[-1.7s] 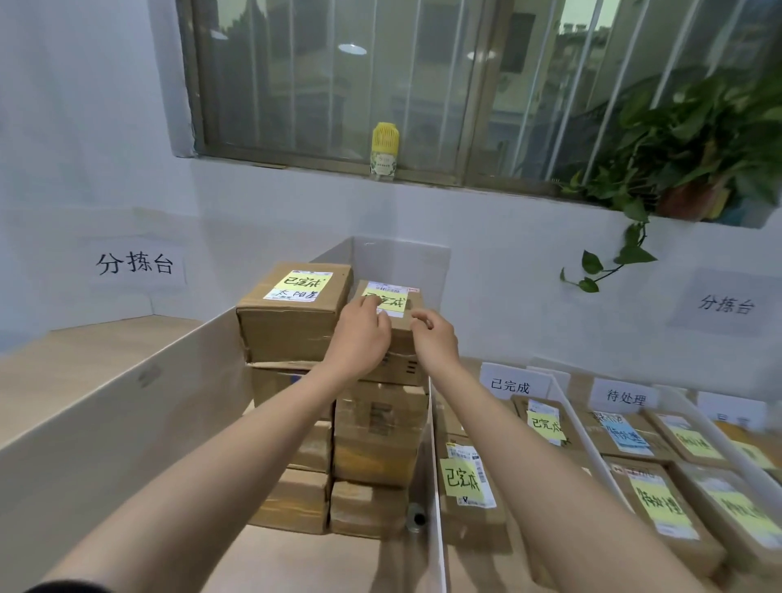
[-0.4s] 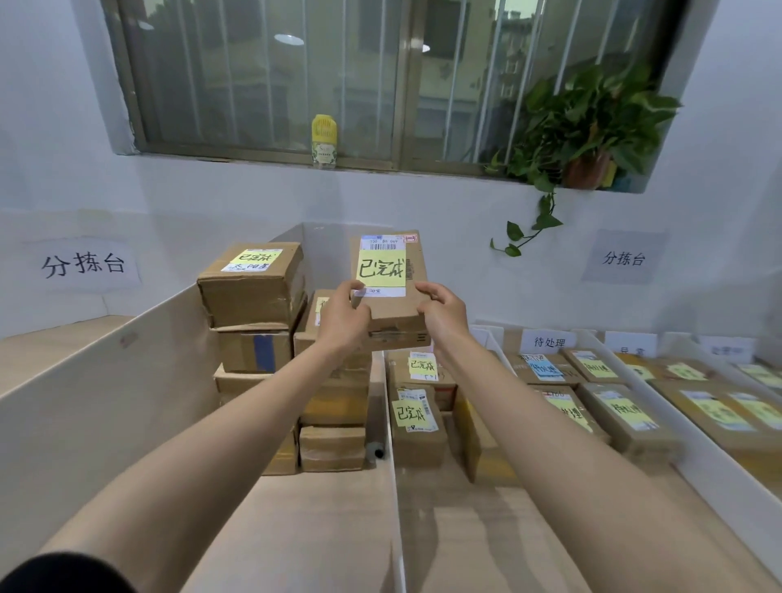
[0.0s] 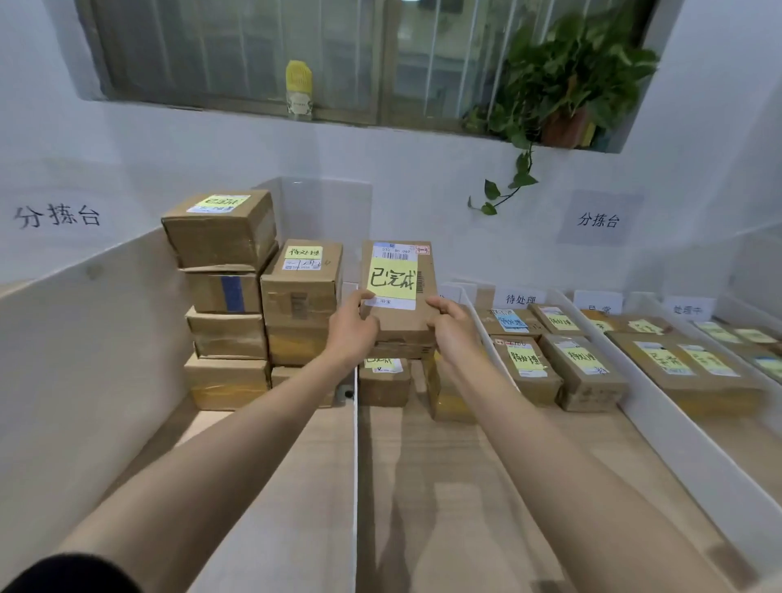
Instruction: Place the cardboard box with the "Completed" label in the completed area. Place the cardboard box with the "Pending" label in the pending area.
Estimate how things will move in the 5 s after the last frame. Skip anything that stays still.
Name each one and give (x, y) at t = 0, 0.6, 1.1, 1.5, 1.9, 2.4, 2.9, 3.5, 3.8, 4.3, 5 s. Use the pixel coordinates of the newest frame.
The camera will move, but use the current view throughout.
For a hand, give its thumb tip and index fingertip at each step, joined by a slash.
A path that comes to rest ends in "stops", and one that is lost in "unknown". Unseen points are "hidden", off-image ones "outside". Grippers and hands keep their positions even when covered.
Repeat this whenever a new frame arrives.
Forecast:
cardboard box with "Completed" label: (397, 293) (409, 407) (406, 449) (398, 446) (393, 443) stops
cardboard box with "Pending" label: (302, 281) (302, 281) (302, 281) (302, 281) (302, 281) (302, 281) (302, 281) (306, 275) (308, 276) (314, 276) (329, 264)
left hand: (367, 317)/(370, 291) (384, 437)/(390, 413) (393, 477)/(391, 456) (391, 472)/(387, 454) (384, 458)/(384, 448) (354, 394)/(352, 385) (280, 311)/(278, 298) (266, 258)/(269, 253) (269, 254)/(272, 252) (278, 265)/(276, 260) (292, 266)/(293, 250)
right hand: (432, 324)/(423, 298) (446, 441)/(435, 417) (441, 481)/(430, 458) (436, 479)/(422, 453) (429, 479)/(414, 454) (425, 396)/(423, 388) (378, 320)/(371, 314) (331, 270)/(328, 265) (328, 269)/(324, 263) (337, 285)/(328, 272) (352, 281)/(348, 263)

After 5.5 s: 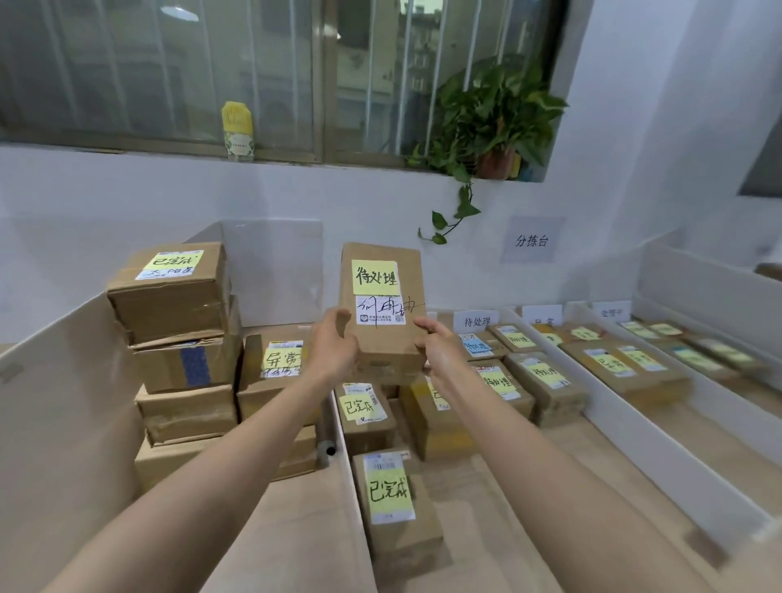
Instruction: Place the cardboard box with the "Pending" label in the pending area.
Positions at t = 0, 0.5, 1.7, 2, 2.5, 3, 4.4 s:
cardboard box with "Pending" label: (382, 308) (543, 313) (663, 316) (625, 331) (601, 396) (584, 453) (544, 442)
left hand: (347, 337)/(348, 309) (514, 355)/(523, 321) (655, 364)/(651, 329) (622, 377)/(621, 346) (612, 430)/(602, 413) (603, 488)/(588, 470) (560, 476)/(545, 455)
right hand: (419, 344)/(410, 319) (606, 374)/(596, 341) (749, 369)/(732, 341) (702, 378)/(683, 351) (673, 435)/(658, 411) (652, 482)/(635, 464) (604, 463)/(581, 450)

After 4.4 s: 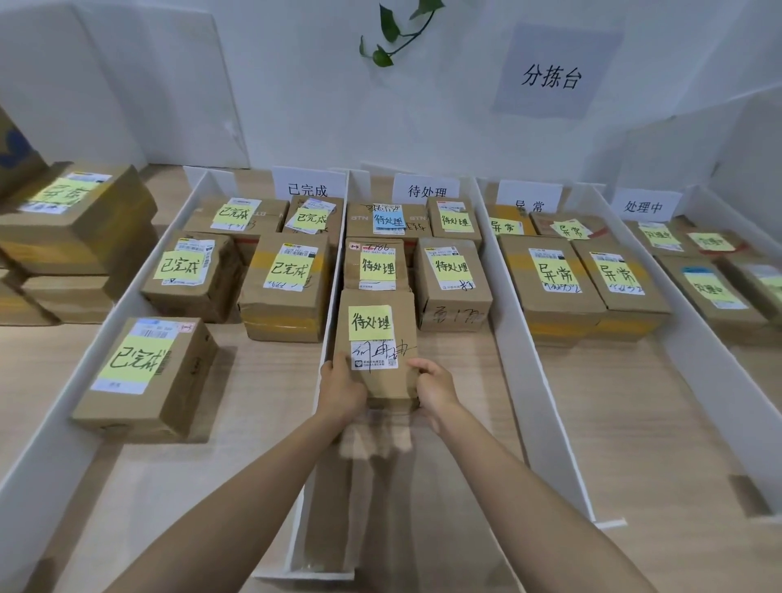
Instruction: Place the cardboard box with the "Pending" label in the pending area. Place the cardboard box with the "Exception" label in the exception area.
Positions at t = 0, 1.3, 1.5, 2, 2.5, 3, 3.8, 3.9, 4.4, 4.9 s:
cardboard box with "Exception" label: (76, 215) (76, 215) (76, 215) (76, 215) (76, 215) (76, 215) (80, 216) (88, 218) (102, 218) (108, 218)
left hand: (348, 388)/(353, 361) (204, 326)/(213, 306) (126, 341)/(143, 326) outside outside outside outside outside (11, 203)/(22, 196) (8, 207)/(16, 191)
right hand: (422, 386)/(405, 365) (315, 322)/(315, 308) (257, 329)/(260, 311) (78, 329)/(84, 308) outside outside (52, 218)/(64, 211) (64, 215)/(73, 207) (81, 214)/(81, 203) (95, 225)/(90, 205)

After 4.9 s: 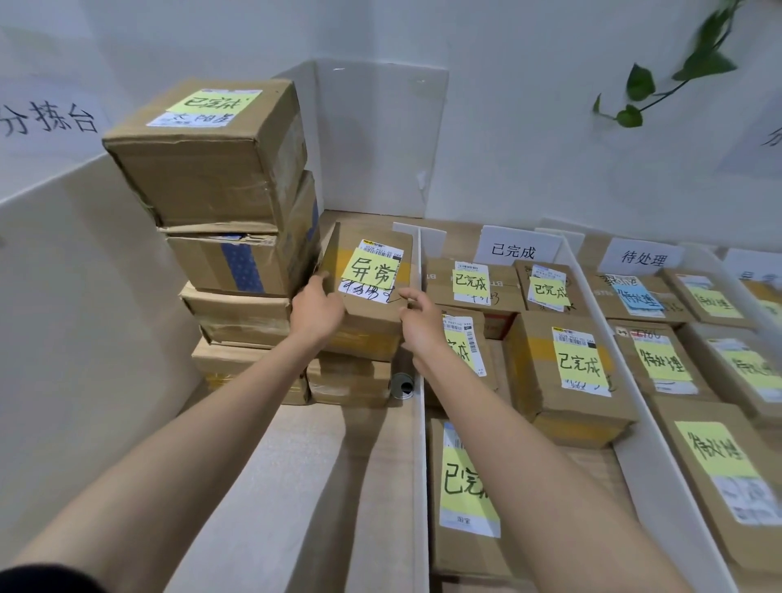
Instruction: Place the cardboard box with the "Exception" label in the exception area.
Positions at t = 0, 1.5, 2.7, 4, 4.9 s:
cardboard box with "Exception" label: (364, 289) (655, 359) hidden outside outside
left hand: (331, 293)/(324, 272) (568, 414)/(597, 363) unknown
right hand: (406, 314)/(397, 289) (769, 505)/(752, 436) unknown

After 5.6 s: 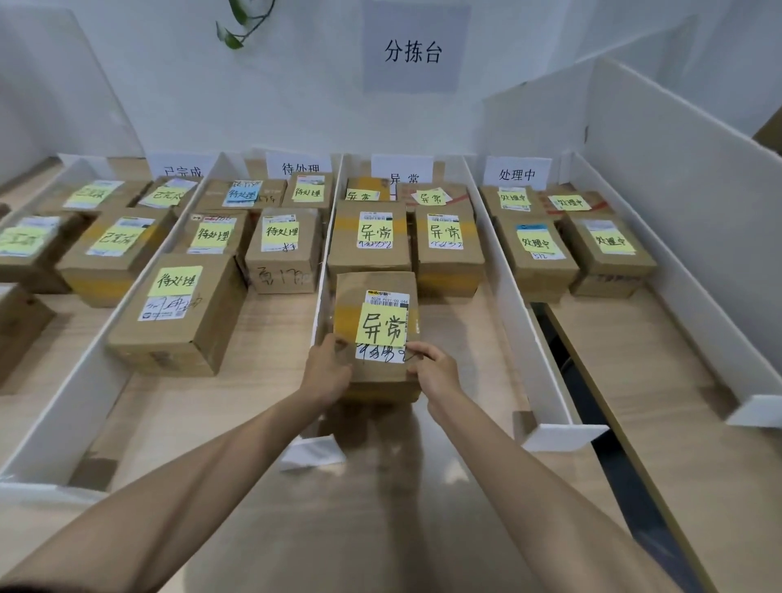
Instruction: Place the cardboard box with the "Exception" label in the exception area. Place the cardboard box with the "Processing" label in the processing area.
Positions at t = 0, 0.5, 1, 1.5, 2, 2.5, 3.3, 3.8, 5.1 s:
cardboard box with "Exception" label: (376, 334) (365, 332) (361, 327) (358, 319) stops
left hand: (345, 362)/(345, 340) (340, 360)/(345, 340) (344, 353)/(344, 332) (323, 296)/(323, 292) (214, 278)/(215, 264) outside unknown
right hand: (412, 372)/(403, 348) (399, 364)/(391, 342) (395, 357)/(384, 335) (387, 305)/(381, 290) (297, 268)/(286, 250) outside outside outside outside

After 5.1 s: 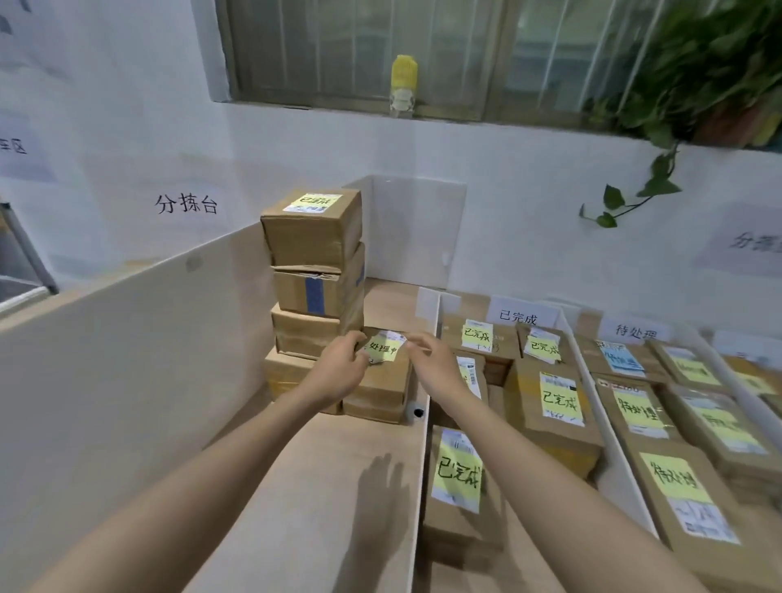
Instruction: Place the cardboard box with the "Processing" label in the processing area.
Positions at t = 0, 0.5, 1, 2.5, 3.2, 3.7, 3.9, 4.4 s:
cardboard box with "Processing" label: (380, 370) (381, 367) (385, 375) (430, 332) (657, 384) outside hidden hidden
left hand: (365, 348)/(363, 333) (370, 355)/(373, 348) (371, 363)/(374, 357) (389, 338)/(404, 320) (602, 403)/(634, 376) outside unknown
right hand: (409, 342)/(401, 337) (403, 356)/(400, 352) (399, 374)/(400, 365) (452, 354)/(451, 330) (746, 480)/(740, 426) unknown

